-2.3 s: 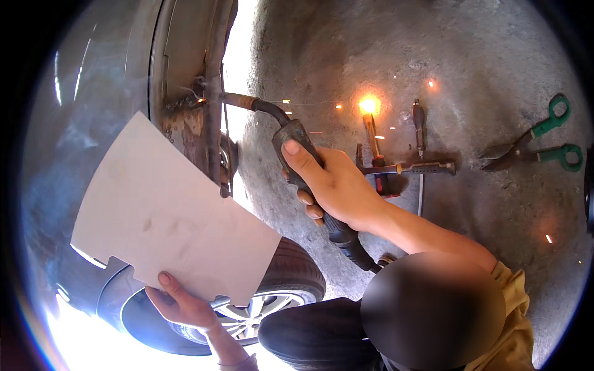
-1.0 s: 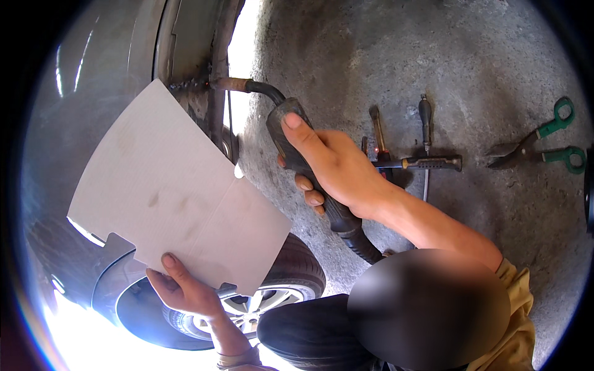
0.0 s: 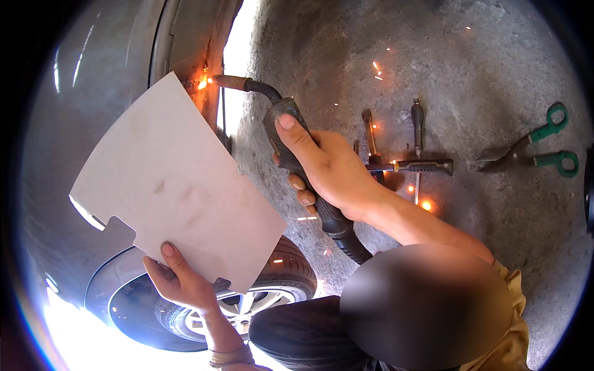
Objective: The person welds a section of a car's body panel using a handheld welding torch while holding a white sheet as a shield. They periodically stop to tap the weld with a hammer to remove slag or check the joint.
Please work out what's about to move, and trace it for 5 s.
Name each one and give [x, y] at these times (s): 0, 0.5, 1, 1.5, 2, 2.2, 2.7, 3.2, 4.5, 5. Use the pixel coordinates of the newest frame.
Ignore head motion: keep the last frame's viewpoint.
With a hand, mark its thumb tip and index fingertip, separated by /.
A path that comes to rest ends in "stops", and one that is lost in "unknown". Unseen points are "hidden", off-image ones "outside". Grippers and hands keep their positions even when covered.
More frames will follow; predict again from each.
black welding torch: [289, 136] [281, 137] [281, 138] [295, 135] [292, 136] [296, 136] [341, 148] [352, 164] [296, 117] [290, 134]
white notched shield sheet: [176, 187] [182, 188] [193, 184] [180, 188] [178, 191] [185, 193] [149, 232] [148, 244] [166, 208] [177, 207]
left hand: [161, 245]/[160, 239] [165, 244]/[167, 241] [175, 235]/[172, 229] [163, 249]/[163, 242] [166, 256]/[164, 249] [175, 253]/[171, 246] [136, 285]/[136, 274] [141, 269]/[133, 265] [153, 267]/[154, 257] [162, 267]/[161, 258]
right hand: [285, 119]/[287, 170] [277, 122]/[284, 172] [274, 119]/[293, 177] [293, 113]/[291, 167] [291, 116]/[289, 169] [294, 117]/[292, 166] [351, 132]/[329, 170] [364, 152]/[343, 185] [284, 142]/[304, 165] [276, 157]/[295, 179]

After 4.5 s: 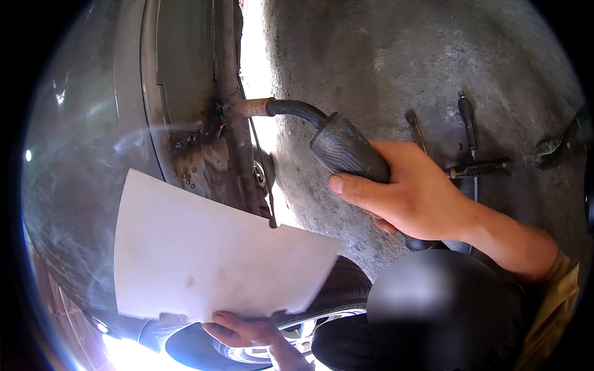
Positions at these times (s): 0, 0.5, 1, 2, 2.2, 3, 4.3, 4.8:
black welding torch: [349, 150] [344, 171] [346, 178] [339, 170] [343, 168] [338, 167] [336, 165] [340, 166]
white notched shield sheet: [215, 255] [227, 252] [229, 243] [235, 220] [220, 221] [230, 220] [237, 216] [228, 233]
left hand: [211, 317]/[210, 304] [220, 317]/[217, 303] [220, 309]/[218, 295] [224, 283]/[225, 276] [217, 294]/[223, 290] [226, 288]/[228, 282] [232, 282]/[228, 273] [226, 301]/[227, 291]
right hand: [341, 186]/[366, 205] [334, 203]/[357, 220] [339, 208]/[358, 225] [331, 202]/[353, 217] [335, 197]/[355, 214] [332, 201]/[352, 216] [328, 200]/[348, 218] [334, 196]/[352, 217]

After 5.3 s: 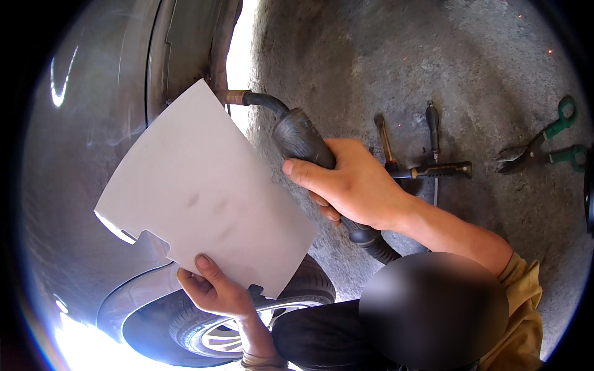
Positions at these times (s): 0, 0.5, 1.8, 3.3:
black welding torch: [303, 141] [304, 141] [309, 140] [385, 98]
white notched shield sheet: [204, 190] [207, 187] [194, 202] [251, 183]
left hand: [195, 259]/[193, 255] [196, 254]/[195, 248] [187, 270]/[189, 267] [247, 228]/[238, 230]
right hand: [294, 170]/[312, 195] [287, 170]/[310, 184] [298, 165]/[314, 191] [366, 112]/[365, 136]

